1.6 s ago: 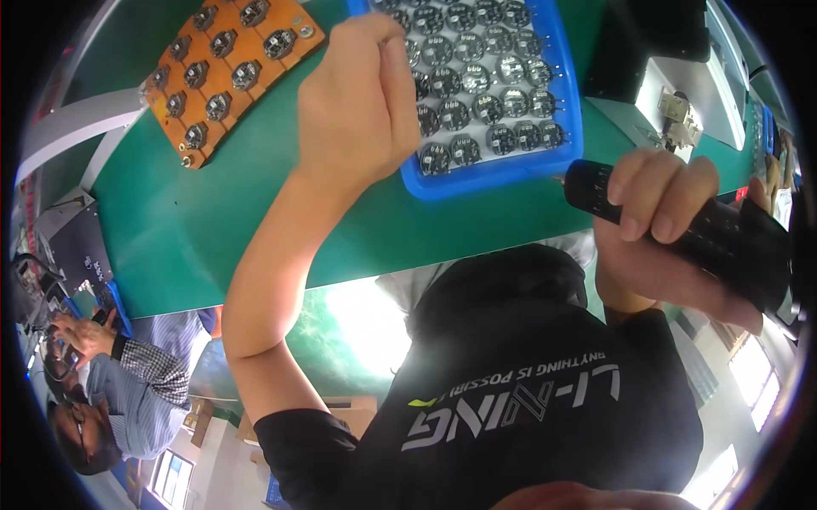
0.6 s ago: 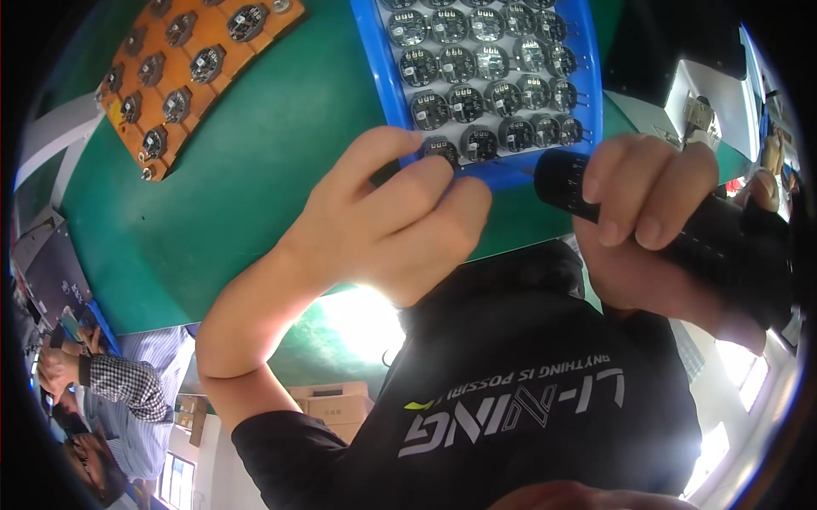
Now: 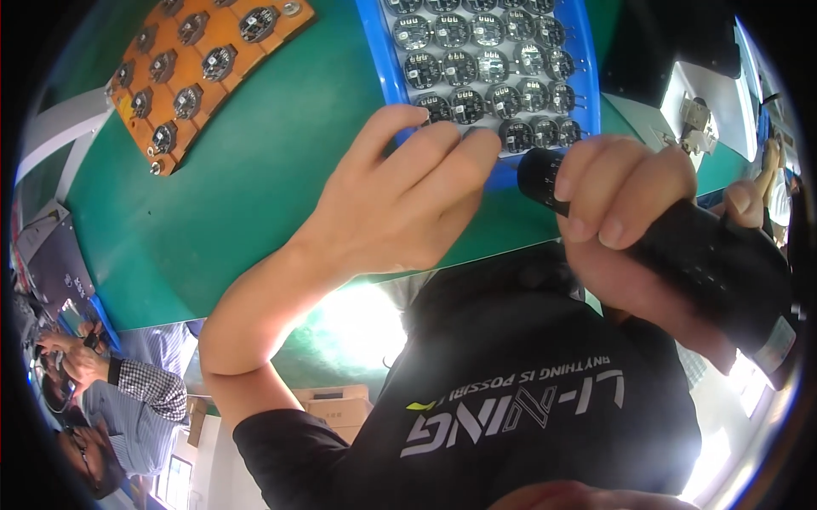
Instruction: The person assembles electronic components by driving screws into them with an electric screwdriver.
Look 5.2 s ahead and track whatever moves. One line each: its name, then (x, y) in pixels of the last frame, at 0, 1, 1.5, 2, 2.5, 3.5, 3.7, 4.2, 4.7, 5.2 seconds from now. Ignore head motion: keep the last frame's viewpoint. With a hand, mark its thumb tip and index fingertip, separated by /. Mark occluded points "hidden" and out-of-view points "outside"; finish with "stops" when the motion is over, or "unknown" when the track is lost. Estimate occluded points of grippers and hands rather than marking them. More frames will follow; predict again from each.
black electric screwdriver: (677, 242) (777, 252) (780, 217) (742, 200) (712, 165) (781, 196) (790, 228) (780, 201) (769, 191) (711, 145)
left hand: (469, 178)/(472, 165) (459, 188)/(467, 171) (465, 180)/(467, 160) (468, 188)/(467, 157) (476, 194)/(472, 159) (468, 191)/(470, 155) (464, 182)/(471, 152) (443, 188)/(422, 163) (445, 191)/(410, 170) (466, 191)/(435, 174)

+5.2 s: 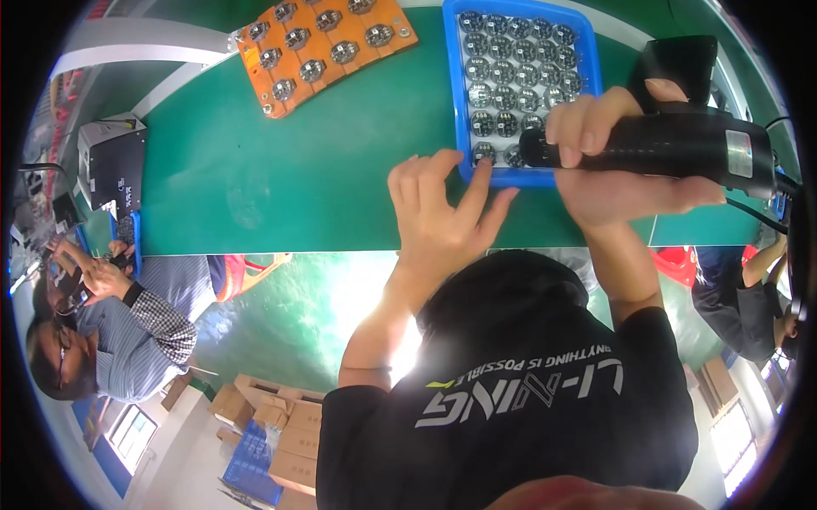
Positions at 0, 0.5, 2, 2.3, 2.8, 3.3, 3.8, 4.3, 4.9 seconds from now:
black electric screwdriver: (657, 145) (629, 143) (607, 105) (731, 185) (760, 237) (755, 218) (671, 179) (657, 180) (636, 194)
right hand: (722, 227)/(658, 70) (692, 233)/(607, 71) (648, 189)/(526, 41) (771, 277)/(744, 98) unknown

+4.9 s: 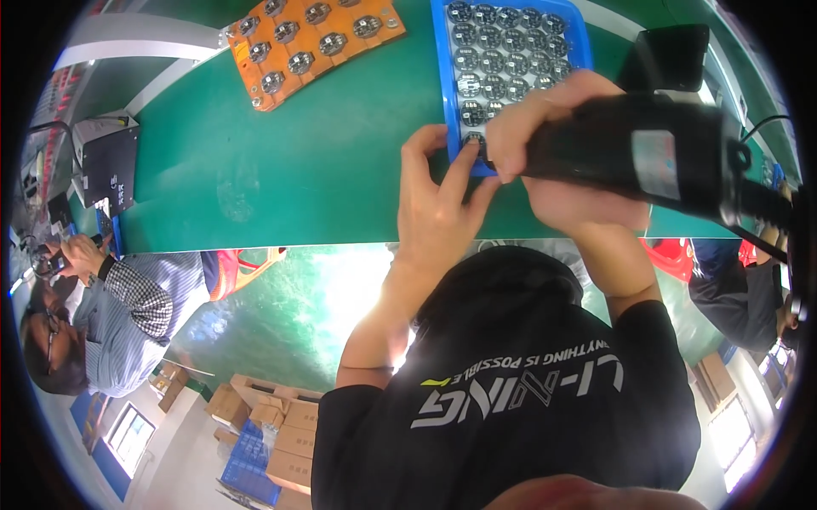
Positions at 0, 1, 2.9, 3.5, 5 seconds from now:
black electric screwdriver: (615, 150) (741, 180) (762, 218) (756, 195) (687, 138)
left hand: (491, 177)/(474, 145) (505, 180)/(510, 166) unknown
right hand: (641, 224)/(538, 81) (783, 239)/(766, 125) unknown

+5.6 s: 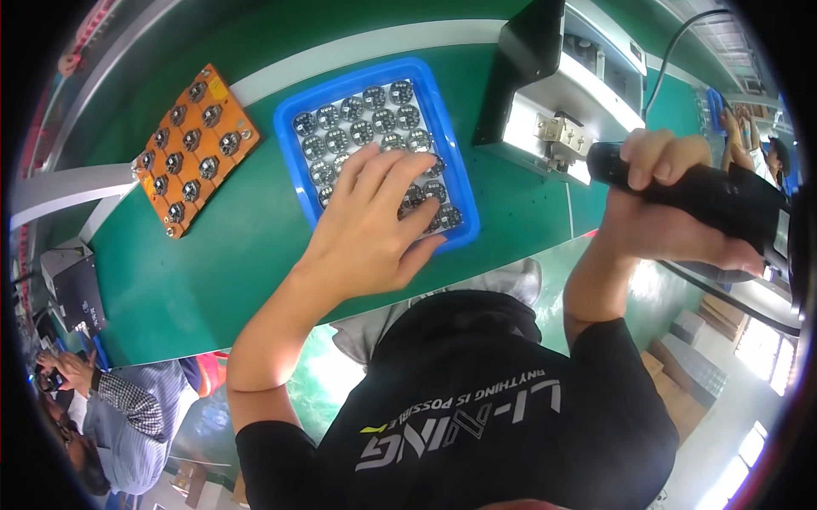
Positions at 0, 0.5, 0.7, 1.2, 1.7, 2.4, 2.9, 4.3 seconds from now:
black electric screwdriver: (696, 194) (675, 156) (630, 183) (577, 190) (550, 179) (695, 178) (667, 151) (480, 117)
left hand: (432, 239)/(428, 210) (429, 241)/(422, 212) (426, 241)/(418, 215) (427, 241)/(424, 214) (428, 239)/(426, 217) (420, 245)/(422, 211) (355, 203)/(369, 184) (397, 233)/(392, 216)
right hand: (745, 292)/(735, 129) (745, 238)/(688, 99) (709, 263)/(643, 113) (651, 281)/(560, 126) (584, 288)/(491, 123) (749, 267)/(722, 124) (747, 229)/(687, 93) (542, 174)/(412, 85)

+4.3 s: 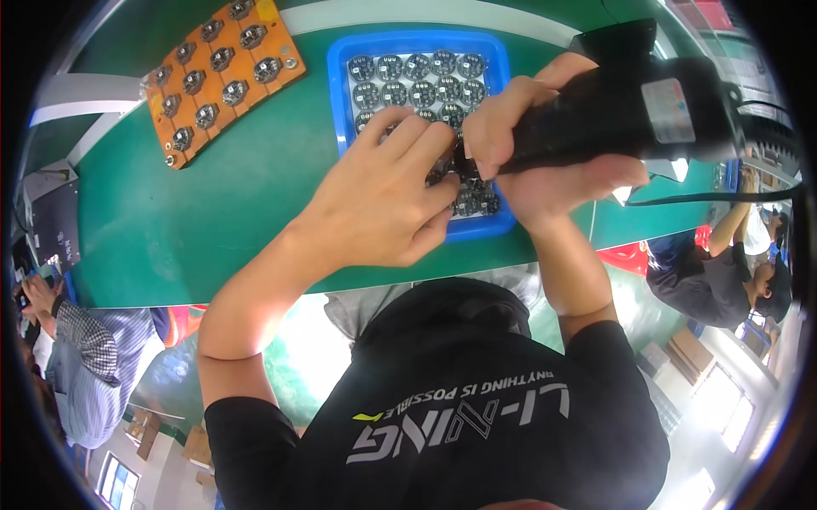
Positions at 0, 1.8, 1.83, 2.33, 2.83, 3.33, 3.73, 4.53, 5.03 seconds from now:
black electric screwdriver: (600, 121) (630, 204) (629, 202) (621, 192) (612, 174) (712, 228) (716, 242) (710, 220) (604, 171)
left hand: (440, 208)/(438, 189) (436, 221)/(449, 183) (436, 221)/(451, 184) (438, 222)/(451, 185) (445, 223)/(445, 188) (410, 215)/(415, 193) (415, 231)/(425, 197) (417, 229)/(425, 192) (418, 229)/(435, 192)
right hand: (654, 196)/(522, 62) (667, 298)/(640, 141) (666, 296)/(635, 138) (656, 295)/(595, 121) (631, 263)/(541, 98) (738, 326)/(758, 190) (735, 332)/(757, 200) (744, 294)/(735, 164) (666, 271)/(585, 93)

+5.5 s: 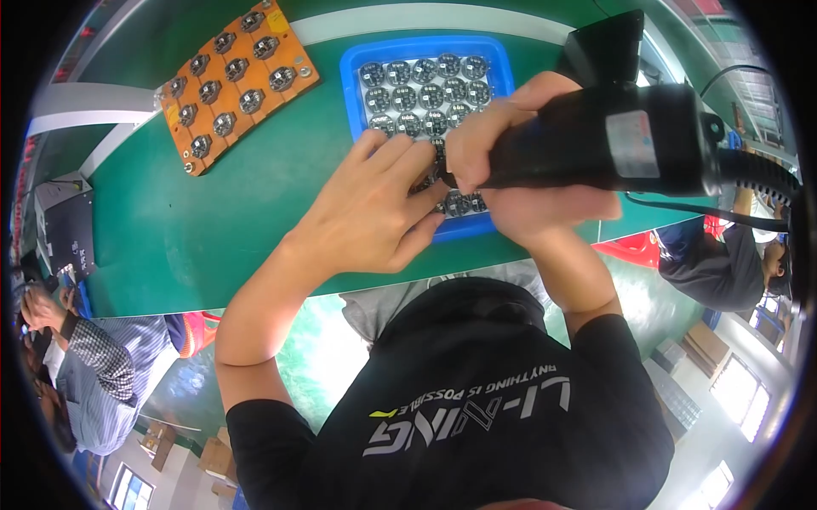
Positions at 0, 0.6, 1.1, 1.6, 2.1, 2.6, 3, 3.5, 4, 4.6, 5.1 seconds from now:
black electric screwdriver: (581, 143) (638, 142) (718, 198) (706, 198) (607, 182) (603, 186) (676, 195) (718, 214) (721, 182) (619, 195) (621, 191)
right hand: (635, 249)/(510, 83) (707, 246)/(620, 46) (754, 282)/(748, 159) (749, 272)/(724, 141) (666, 275)/(599, 120) (656, 284)/(591, 121) (725, 275)/(708, 134) (753, 305)/(753, 187) (760, 263)/(738, 140) (671, 284)/(626, 113) (680, 271)/(628, 119)

